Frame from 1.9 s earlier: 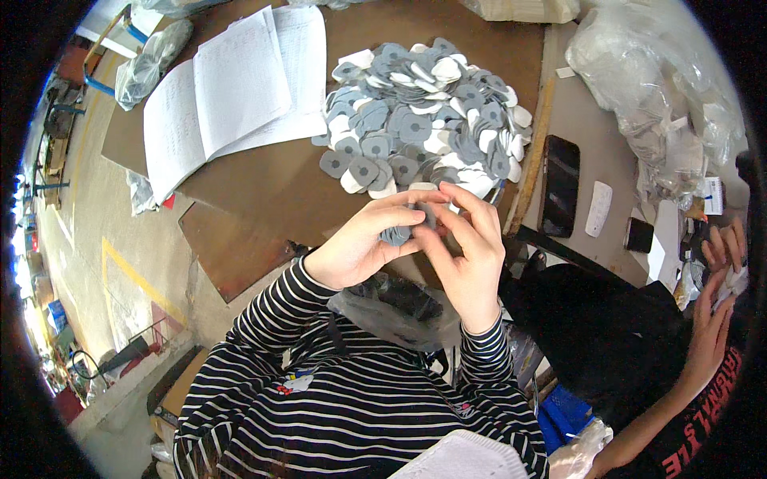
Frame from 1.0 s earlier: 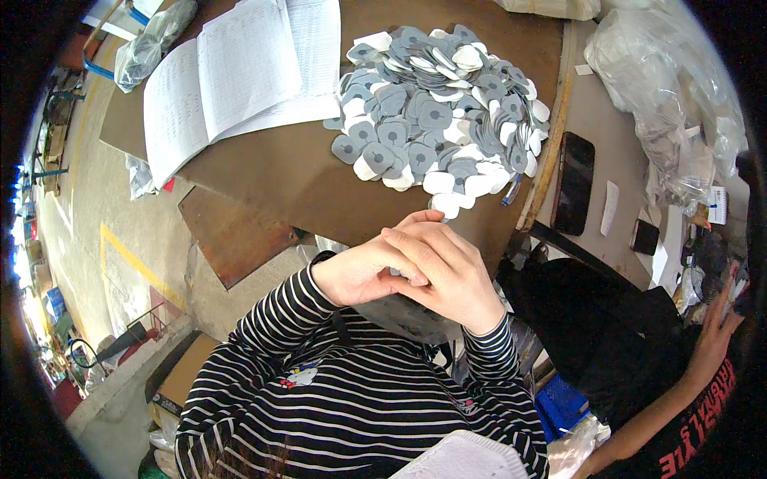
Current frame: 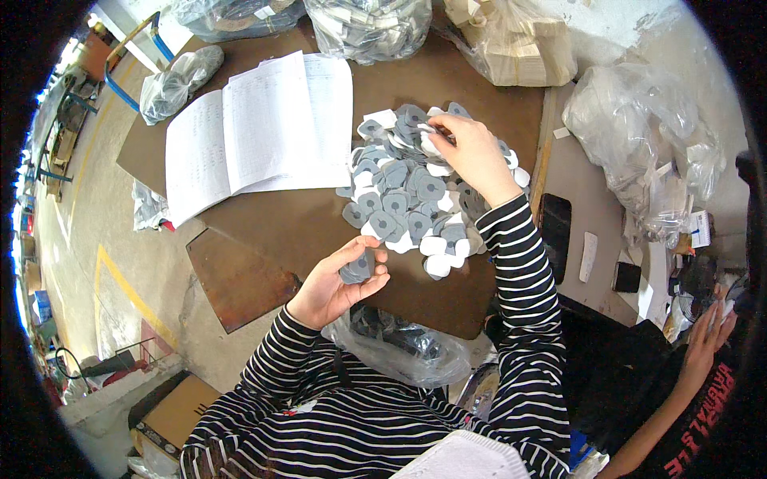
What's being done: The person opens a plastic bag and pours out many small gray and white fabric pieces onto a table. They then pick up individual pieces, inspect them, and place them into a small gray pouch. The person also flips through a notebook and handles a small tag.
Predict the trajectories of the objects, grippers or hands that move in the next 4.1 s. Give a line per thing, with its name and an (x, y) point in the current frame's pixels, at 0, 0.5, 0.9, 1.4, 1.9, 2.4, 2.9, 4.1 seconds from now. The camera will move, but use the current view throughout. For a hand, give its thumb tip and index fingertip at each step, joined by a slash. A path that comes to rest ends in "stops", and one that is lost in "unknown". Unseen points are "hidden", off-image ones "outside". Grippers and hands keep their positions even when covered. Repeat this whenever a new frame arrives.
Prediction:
stack of gray fabric pieces: (357, 267) (361, 265) (366, 262) (390, 279) (389, 283) (394, 289) (405, 282) (377, 279)
bunch of gray and white fabric pieces: (434, 135) (446, 153) (445, 252) (462, 262) (461, 263) (460, 284) (414, 287) hidden
left hand: (359, 243)/(373, 245) (364, 243)/(381, 242) (361, 237)/(384, 235) (390, 255)/(412, 255) (391, 260)/(411, 260) (400, 265)/(418, 270) (401, 252)/(421, 246) (374, 256)/(384, 259)
right hand: (431, 140)/(433, 123) (450, 166)/(451, 138) (452, 263)/(460, 239) (461, 273)/(471, 260) (456, 278)/(474, 247) (456, 288)/(468, 279) (406, 315)/(418, 279) (561, 282)/(553, 247)

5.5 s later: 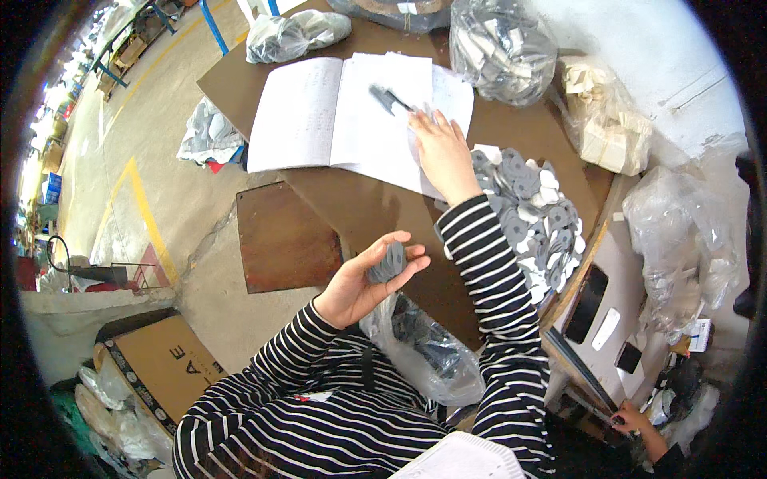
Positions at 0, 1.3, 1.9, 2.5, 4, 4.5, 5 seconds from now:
stack of gray fabric pieces: (387, 262) (447, 314) (427, 323) (394, 328) (427, 351) (430, 331) (430, 347)
banded bundle of black and white strips: (389, 99) (438, 145) stops
left hand: (382, 244)/(404, 237) (459, 330)/(464, 315) (434, 336)/(440, 317) (401, 336)/(405, 329) (436, 362)/(441, 356) (438, 338)/(445, 328) (437, 359)/(445, 349)
right hand: (417, 136)/(415, 103) (459, 336)/(476, 317) (454, 348)/(463, 342) (445, 357)/(450, 343) (448, 364)/(455, 355) (458, 363)/(464, 353) (452, 358)/(457, 348)

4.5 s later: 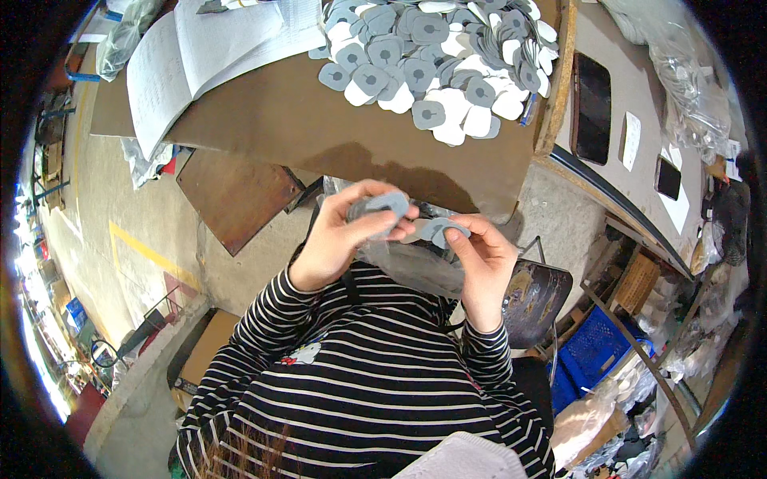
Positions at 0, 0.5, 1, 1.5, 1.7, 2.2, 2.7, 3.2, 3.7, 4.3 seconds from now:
stack of gray fabric pieces: (380, 208) (394, 228) (389, 206) (396, 218) (384, 207) (394, 221) (396, 209) (400, 220) (398, 216) (399, 223)
left hand: (392, 214)/(402, 196) (410, 241)/(419, 222) (396, 212)/(405, 190) (413, 230)/(408, 205) (401, 218)/(405, 184) (413, 231)/(419, 222) (403, 208)/(415, 205) (405, 214)/(429, 196) (396, 213)/(421, 188) (403, 232)/(419, 214)
right hand: (443, 235)/(445, 219) (431, 231)/(430, 216) (447, 235)/(448, 213) (432, 226)/(433, 215) (445, 234)/(449, 223) (427, 229)/(429, 215) (451, 234)/(457, 217) (454, 229)/(458, 218) (451, 239)/(460, 215) (439, 232)/(444, 222)

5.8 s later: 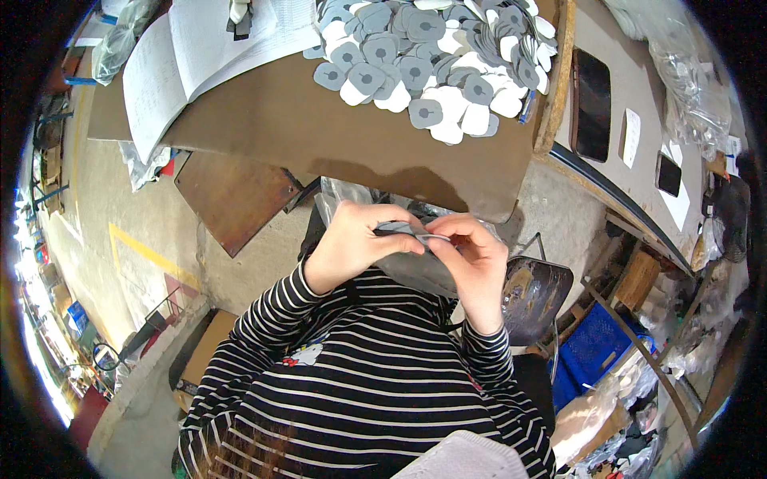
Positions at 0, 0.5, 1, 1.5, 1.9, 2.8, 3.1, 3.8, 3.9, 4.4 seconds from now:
stack of gray fabric pieces: (398, 229) (402, 213) (438, 228) hidden hidden hidden hidden hidden hidden hidden
bunch of gray and white fabric pieces: hidden (435, 106) (435, 106) (434, 105) (430, 110) (403, 172) (386, 174) (408, 200) (404, 202) (402, 205)
left hand: (414, 237)/(413, 229) (403, 218)/(420, 188) (406, 218)/(422, 169) (393, 133)/(408, 116) (390, 124)/(405, 114) (409, 177)/(418, 151) (396, 177)/(409, 153) (418, 208)/(426, 184) (414, 212)/(422, 187) (415, 212)/(419, 197)
right hand: (433, 236)/(438, 228) (441, 236)/(450, 217) (440, 232)/(442, 220) (447, 136)/(464, 108) (436, 124)/(449, 101) (426, 187)/(437, 175) (454, 211)/(456, 199) (437, 217)/(442, 205) (434, 219)/(438, 207) (449, 228)/(455, 209)

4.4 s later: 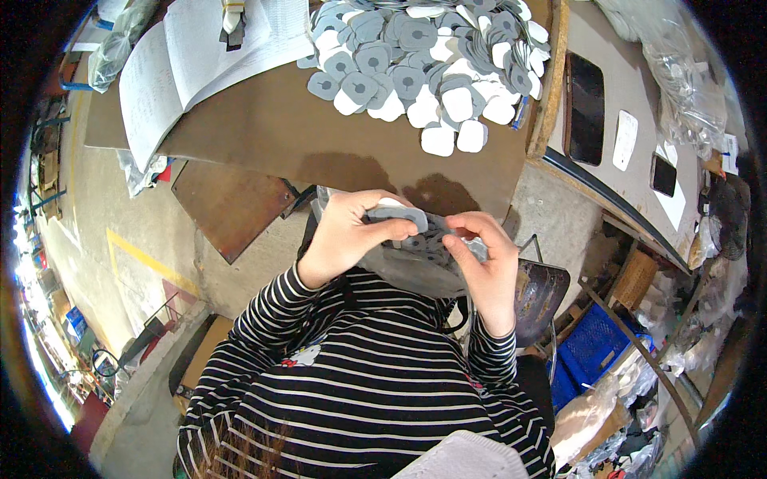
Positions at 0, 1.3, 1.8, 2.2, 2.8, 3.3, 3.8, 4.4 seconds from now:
bunch of gray and white fabric pieces: (397, 219) (387, 215) (408, 214) (391, 193) hidden hidden hidden hidden
bunch of gray and white fabric pieces: hidden hidden hidden (462, 114) (462, 114) (459, 103) (487, 121) (425, 183)
left hand: (409, 226)/(413, 211) (399, 209)/(408, 177) (405, 218)/(415, 178) (386, 195)/(399, 176) (400, 230)/(399, 216) (403, 193)/(413, 181) (419, 175)/(424, 139) (430, 185)/(445, 153)
right hand: (443, 241)/(449, 223) (440, 231)/(443, 219) (440, 208)/(442, 192) (483, 153)/(484, 134) (456, 201)/(465, 173) (460, 127)/(469, 86) (485, 132)/(493, 116) (434, 184)/(446, 163)

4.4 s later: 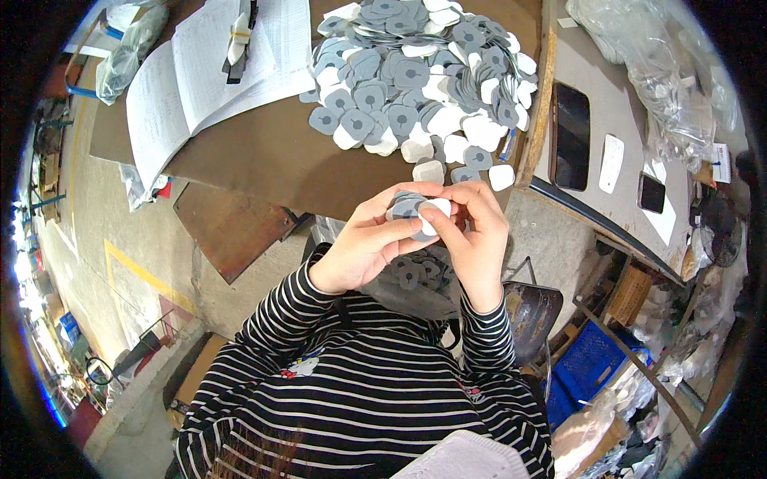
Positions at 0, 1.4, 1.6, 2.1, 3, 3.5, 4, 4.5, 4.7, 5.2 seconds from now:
bunch of gray and white fabric pieces: (417, 213) (391, 250) (384, 237) (396, 244) (401, 243) (371, 229) (376, 220) hidden hidden hidden
gray and white fabric piece: (465, 176) (465, 176) (465, 176) (465, 176) (465, 176) (465, 176) (466, 179) (416, 271) hidden hidden
gray and white fabric piece: (477, 158) (477, 158) (477, 158) (477, 158) (477, 158) (477, 158) (477, 158) (477, 158) (477, 158) (441, 215)
left hand: (421, 217)/(435, 186) (398, 257)/(409, 241) (394, 242)/(409, 223) (404, 252)/(412, 239) (397, 245)/(416, 234) (384, 229)/(402, 221) (374, 223)/(382, 226) (386, 247)/(382, 238) (371, 241)/(369, 233) (417, 233)/(422, 204)
right hand: (426, 214)/(437, 194) (425, 255)/(426, 247) (432, 260)/(433, 249) (423, 252)/(424, 237) (422, 257)/(428, 235) (426, 262)/(426, 250) (457, 193)/(470, 176) (425, 273)/(427, 255) (469, 193)/(476, 177) (455, 214)/(452, 211)

